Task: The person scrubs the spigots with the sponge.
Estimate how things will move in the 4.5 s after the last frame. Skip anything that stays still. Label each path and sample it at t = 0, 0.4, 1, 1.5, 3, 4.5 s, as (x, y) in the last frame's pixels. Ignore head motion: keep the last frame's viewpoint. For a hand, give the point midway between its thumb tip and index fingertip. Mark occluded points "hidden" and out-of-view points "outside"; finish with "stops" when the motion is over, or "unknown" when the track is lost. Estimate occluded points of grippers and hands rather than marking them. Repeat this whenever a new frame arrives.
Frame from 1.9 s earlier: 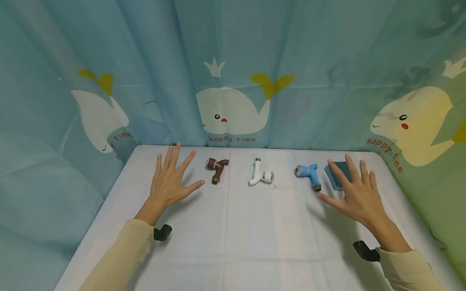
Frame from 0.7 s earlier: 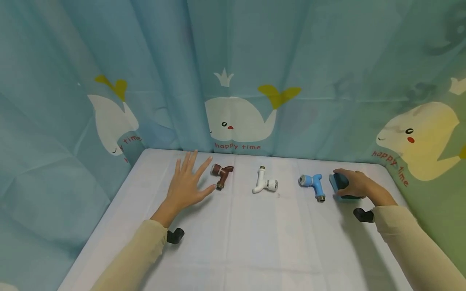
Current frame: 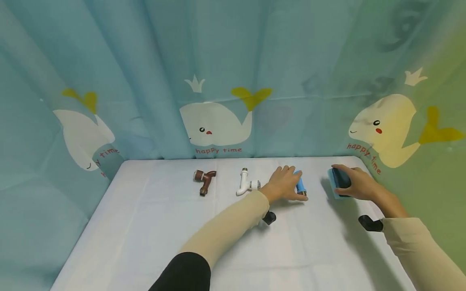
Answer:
blue spigot: (301, 185) (301, 181) (270, 174) (257, 177) (251, 194) (246, 188)
blue two-layer sponge: (339, 182) (339, 186) (317, 180) (278, 181) (264, 190) (266, 192)
left hand: (304, 187) (304, 186) (272, 177) (256, 175) (251, 194) (245, 196)
right hand: (334, 179) (334, 183) (315, 177) (277, 178) (263, 193) (259, 198)

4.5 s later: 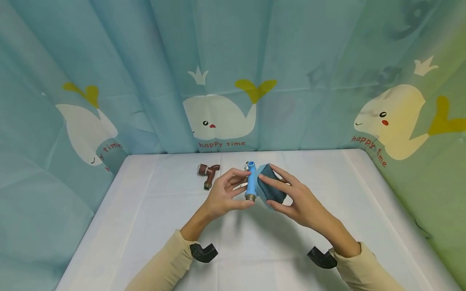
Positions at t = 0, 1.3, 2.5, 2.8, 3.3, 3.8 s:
blue spigot: (251, 182) (250, 192) (256, 194) (258, 196) (256, 197) (251, 194)
blue two-layer sponge: (272, 185) (268, 185) (272, 171) (276, 172) (273, 174) (266, 185)
left hand: (251, 189) (253, 191) (257, 197) (258, 203) (256, 204) (251, 194)
right hand: (265, 191) (262, 195) (267, 181) (271, 175) (270, 176) (262, 193)

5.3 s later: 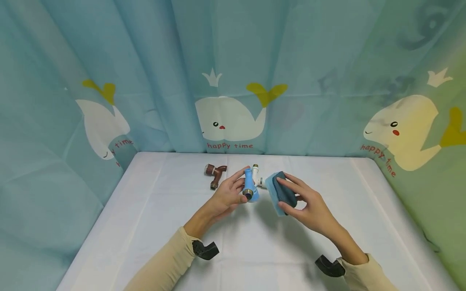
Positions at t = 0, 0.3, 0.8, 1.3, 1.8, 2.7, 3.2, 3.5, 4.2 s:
blue spigot: (250, 184) (253, 193) (251, 194) (252, 190) (255, 188) (251, 182) (251, 180) (248, 177) (246, 176)
blue two-layer sponge: (282, 192) (286, 194) (300, 194) (301, 197) (292, 193) (268, 190) (271, 183) (268, 185) (261, 181)
left hand: (249, 180) (252, 186) (251, 190) (249, 181) (252, 183) (252, 181) (252, 180) (250, 177) (249, 176)
right hand: (279, 193) (285, 194) (299, 193) (300, 195) (292, 193) (266, 192) (263, 186) (261, 187) (257, 184)

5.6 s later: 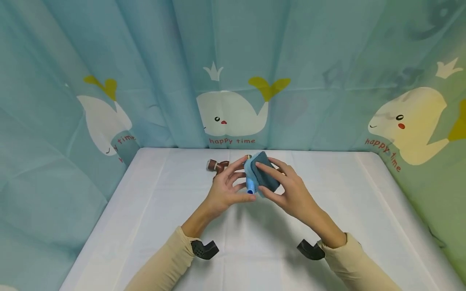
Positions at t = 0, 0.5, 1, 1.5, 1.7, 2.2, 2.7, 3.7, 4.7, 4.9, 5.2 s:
blue spigot: (250, 181) (250, 182) (253, 184) (256, 189) (256, 191) (259, 200) (253, 182) (251, 178) (243, 176) stops
blue two-layer sponge: (264, 173) (262, 169) (275, 163) (272, 163) (273, 165) (280, 176) (275, 170) (266, 174) (278, 182) (282, 182) (284, 183)
left hand: (251, 176) (250, 178) (253, 188) (256, 191) (257, 193) (263, 207) (253, 186) (248, 175) (243, 175) (243, 174) (241, 172)
right hand: (260, 177) (262, 172) (273, 164) (271, 169) (272, 169) (277, 175) (272, 174) (263, 180) (276, 185) (279, 185) (281, 186)

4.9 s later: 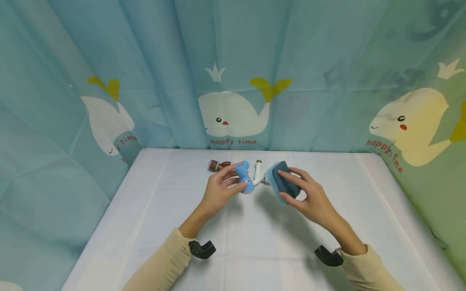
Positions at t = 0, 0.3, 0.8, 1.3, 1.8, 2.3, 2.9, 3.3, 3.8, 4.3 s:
blue spigot: (244, 176) (242, 174) (245, 178) (247, 186) (245, 180) (249, 188) (247, 187) (248, 183) (243, 173) (239, 170)
blue two-layer sponge: (282, 182) (285, 183) (282, 183) (261, 174) (266, 173) (262, 168) (263, 167) (260, 168) (260, 178) (265, 178)
left hand: (244, 175) (242, 172) (243, 179) (244, 179) (243, 176) (248, 179) (248, 181) (246, 178) (241, 170) (235, 167)
right hand: (280, 185) (282, 186) (280, 186) (259, 181) (261, 179) (260, 179) (260, 179) (258, 173) (257, 179) (257, 180)

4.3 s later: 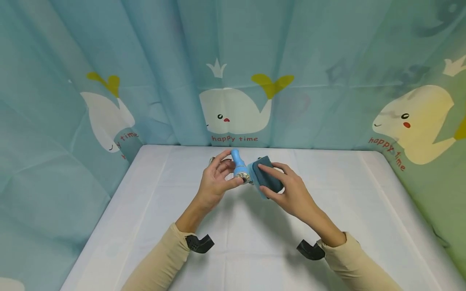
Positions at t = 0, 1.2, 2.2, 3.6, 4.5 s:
blue spigot: (241, 168) (240, 170) (242, 183) (240, 177) (240, 167)
blue two-layer sponge: (267, 176) (271, 177) (280, 181) (278, 182) (264, 175)
left hand: (237, 165) (236, 167) (241, 178) (233, 171) (234, 164)
right hand: (259, 177) (265, 179) (276, 182) (275, 183) (260, 179)

